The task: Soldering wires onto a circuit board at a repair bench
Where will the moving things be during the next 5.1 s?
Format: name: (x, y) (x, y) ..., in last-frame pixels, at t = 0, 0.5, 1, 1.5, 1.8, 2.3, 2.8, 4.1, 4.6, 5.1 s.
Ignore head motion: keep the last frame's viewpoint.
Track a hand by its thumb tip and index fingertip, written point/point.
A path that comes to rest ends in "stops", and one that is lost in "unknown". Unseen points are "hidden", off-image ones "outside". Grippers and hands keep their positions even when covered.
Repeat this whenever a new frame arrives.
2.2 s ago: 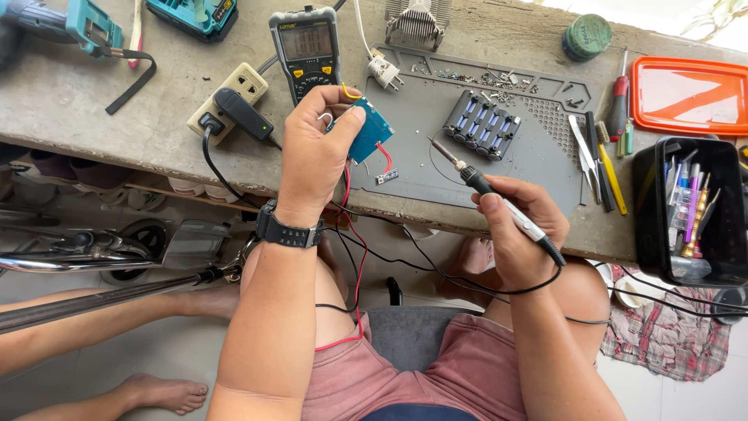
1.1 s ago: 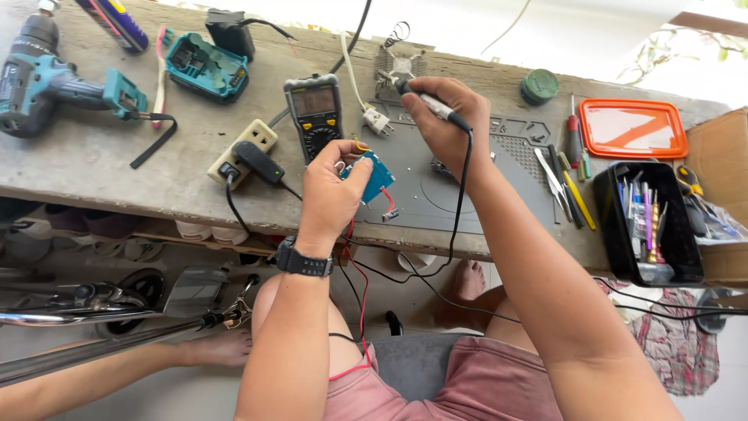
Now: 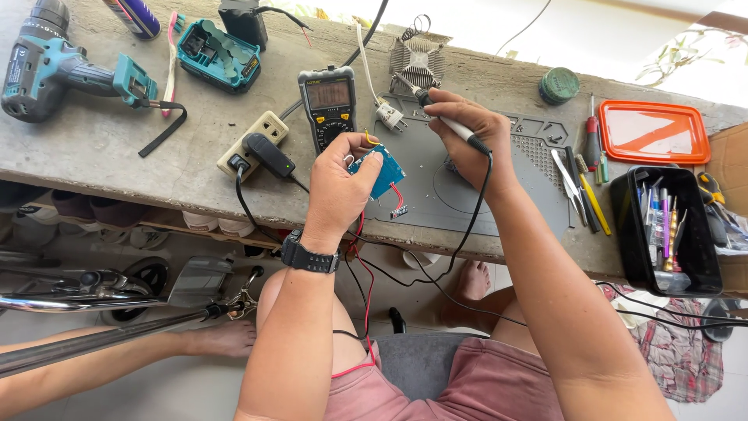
blue circuit board with wires: (382, 171) (381, 171) (398, 177) (410, 184) (410, 185) (410, 184) (410, 184) (408, 181) (426, 171) (388, 161)
black and white soldering iron: (444, 113) (450, 121) (516, 221) (508, 216) (506, 216) (503, 218) (502, 219) (500, 222) (502, 221) (526, 242)
left hand: (375, 154)/(377, 141) (373, 153)/(374, 142) (390, 160)/(391, 153) (400, 167)/(401, 163) (400, 167)/(401, 162) (399, 167)/(400, 161) (402, 166)/(401, 161) (396, 164)/(395, 157) (419, 169)/(427, 157) (379, 154)/(378, 143)
right hand: (431, 121)/(427, 108) (432, 119)/(439, 107) (532, 222)/(524, 214) (520, 216)/(515, 209) (516, 216)/(513, 210) (508, 219)/(508, 210) (505, 220)/(507, 210) (497, 225)/(504, 214) (493, 219)/(500, 207) (520, 262)/(540, 229)

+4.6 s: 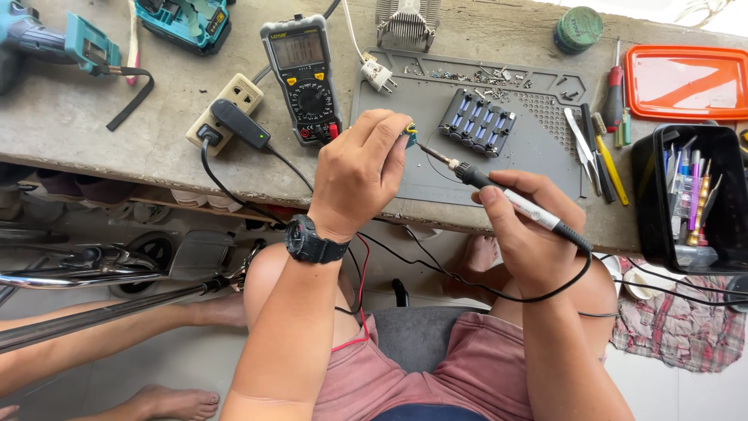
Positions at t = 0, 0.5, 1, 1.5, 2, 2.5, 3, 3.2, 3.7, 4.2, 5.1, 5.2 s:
blue circuit board with wires: (410, 137) (365, 126) (377, 137) (381, 140) (373, 126) (401, 131) (411, 129) (414, 140) (378, 131) (389, 149) stops
black and white soldering iron: (498, 192) (520, 217) (488, 212) (489, 213) (506, 203) (541, 185) (527, 194) (527, 193) (525, 197) (512, 199) (503, 199) (503, 199)
left hand: (402, 134)/(411, 120) (354, 118)/(353, 105) (367, 120)/(367, 106) (371, 119)/(369, 108) (365, 116)/(346, 87) (396, 143)/(401, 153) (405, 145)/(411, 163) (406, 150)/(409, 153) (382, 130)/(366, 116) (391, 164)/(400, 130) (392, 165)/(409, 138) (391, 166)/(408, 139)
right hand: (487, 189)/(496, 176) (513, 239)/(536, 202) (476, 211)/(487, 196) (475, 211)/(485, 197) (494, 195)/(502, 183) (555, 187)/(546, 177) (534, 195)/(530, 182) (535, 195)/(530, 182) (537, 197)/(527, 185) (512, 197)/(507, 186) (504, 195)/(499, 185) (500, 195)/(499, 185)

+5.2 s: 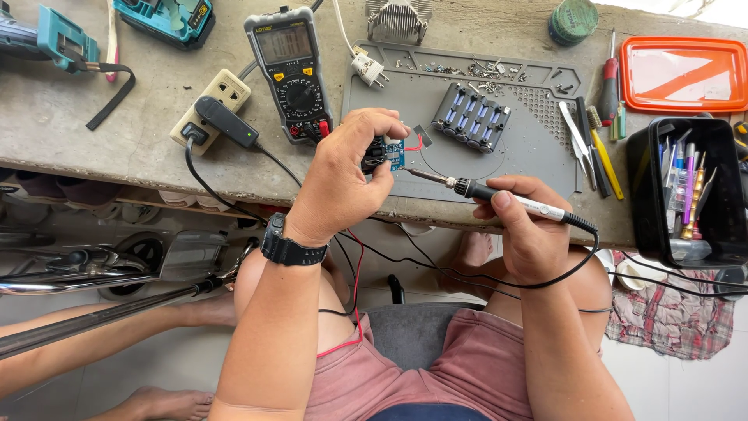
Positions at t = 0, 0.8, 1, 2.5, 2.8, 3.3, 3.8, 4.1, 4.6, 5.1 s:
blue circuit board with wires: (385, 153) (372, 145) (370, 140) (394, 151) (401, 164) (404, 163) (404, 164) (403, 165) (404, 167) (373, 138)
black and white soldering iron: (500, 196) (604, 227) (529, 216) (500, 203) (500, 199) (496, 199) (493, 199) (493, 199) (489, 203) (550, 199)
left hand: (385, 165)/(403, 137) (363, 159)/(381, 125) (367, 152)/(374, 117) (401, 145)/(384, 123) (406, 152)/(398, 135) (404, 152)/(398, 134) (404, 154)/(398, 135) (406, 156)/(399, 137) (411, 166)/(404, 146) (378, 134)/(366, 120)
right hand: (497, 192)/(495, 182) (590, 220)/(589, 204) (518, 209)/(518, 200) (511, 201)/(499, 192) (505, 198)/(494, 190) (498, 196)/(489, 188) (495, 198)/(487, 189) (494, 197)/(487, 188) (488, 198)/(485, 188) (559, 198)/(550, 186)

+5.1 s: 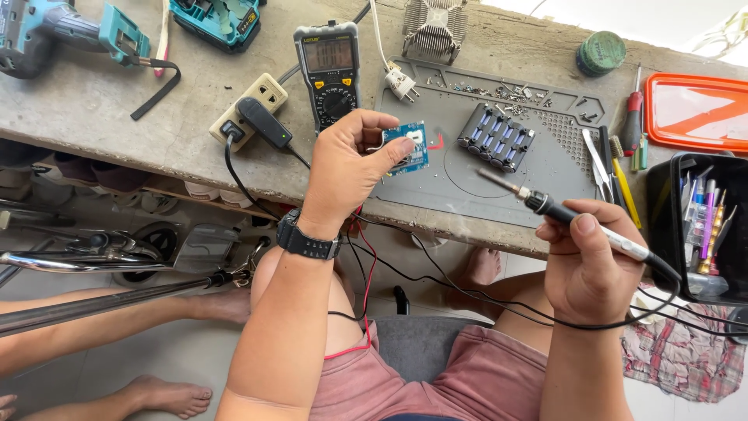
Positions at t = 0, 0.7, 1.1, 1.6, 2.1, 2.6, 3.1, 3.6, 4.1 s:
blue circuit board with wires: (404, 147) (415, 130) (409, 133) (412, 135) (420, 138) (429, 132) (417, 124) (420, 125) (423, 120)
black and white soldering iron: (573, 220) (518, 236) (503, 236) (496, 233) (496, 231) (519, 236) (528, 230) (548, 234) (559, 234)
left hand: (410, 143)/(400, 129) (419, 134)/(403, 114) (416, 138)/(404, 125) (418, 140)/(405, 126) (425, 151)/(411, 131) (431, 147)/(419, 133) (413, 134)/(383, 93) (419, 153)/(413, 111) (399, 168)/(416, 112)
right hand: (583, 219)/(573, 207) (502, 235)/(520, 220) (486, 233)/(503, 219) (481, 234)/(493, 220) (481, 229)/(492, 217) (503, 227)/(515, 217) (518, 228)/(532, 217) (545, 235)/(554, 223) (559, 237)/(565, 219)

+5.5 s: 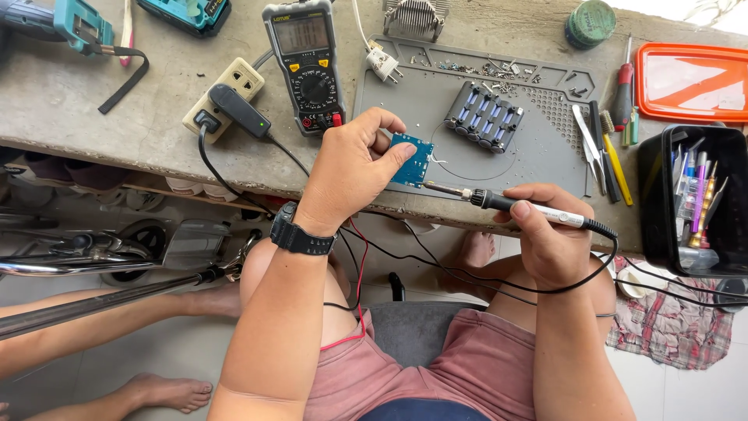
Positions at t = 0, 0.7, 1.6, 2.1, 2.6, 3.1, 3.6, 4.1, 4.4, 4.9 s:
blue circuit board with wires: (410, 160) (408, 159) (408, 159) (395, 150) (387, 118) (418, 127) (420, 130) (423, 127) (423, 122) (393, 108)
black and white soldering iron: (514, 206) (511, 207) (506, 208) (547, 206) (544, 207) (518, 201) (512, 201) (510, 204) (502, 205) (508, 213)
left hand: (403, 148)/(402, 136) (401, 145)/(400, 134) (399, 145)/(400, 133) (392, 136)/(387, 125) (388, 120)/(382, 96) (408, 137)/(391, 131) (410, 141)/(393, 134) (412, 143)/(394, 139) (414, 136)/(396, 140) (385, 120)/(366, 122)
right hand: (512, 209)/(510, 198) (510, 206)/(507, 197) (505, 210)/(506, 199) (556, 209)/(548, 194) (540, 201)/(537, 192) (507, 209)/(521, 187) (502, 208)/(515, 189) (497, 202)/(511, 186) (486, 207)/(499, 191) (494, 210)/(504, 195)

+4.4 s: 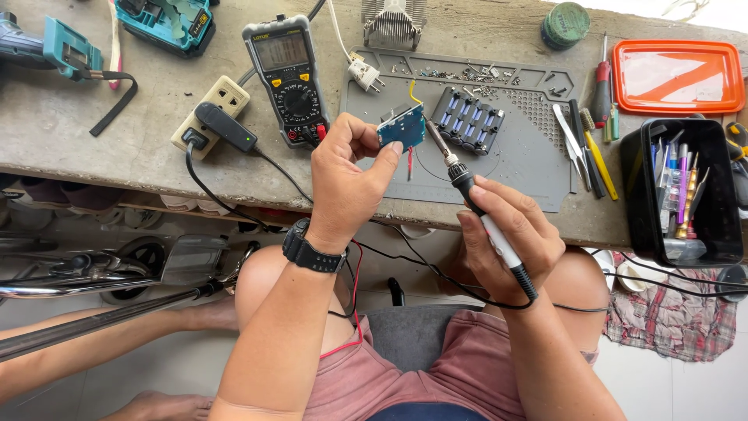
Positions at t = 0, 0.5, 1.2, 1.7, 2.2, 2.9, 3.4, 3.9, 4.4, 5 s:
blue circuit board with wires: (402, 130) (373, 118) (379, 148) (381, 160) (382, 161) (386, 140) (380, 139) (383, 141) (386, 142) (363, 124)
black and white soldering iron: (480, 208) (486, 215) (505, 212) (491, 211) (490, 211) (486, 224) (502, 216) (493, 215) (492, 214) (485, 231)
left hand: (394, 144)/(376, 149) (366, 130)/(347, 133) (373, 136)/(374, 121) (374, 147)/(387, 133) (377, 148)/(387, 132) (383, 133)/(391, 120) (370, 127)/(371, 110) (377, 130)/(377, 115) (383, 132)/(384, 116) (353, 123)/(357, 105)
right hand: (465, 211)/(476, 194) (472, 213)/(481, 198) (506, 211)/(503, 201) (488, 211)/(486, 199) (486, 211)/(484, 198) (474, 223)/(479, 211) (498, 215)/(501, 202) (487, 217)/(494, 202) (483, 214)/(489, 202) (471, 228)/(479, 214)

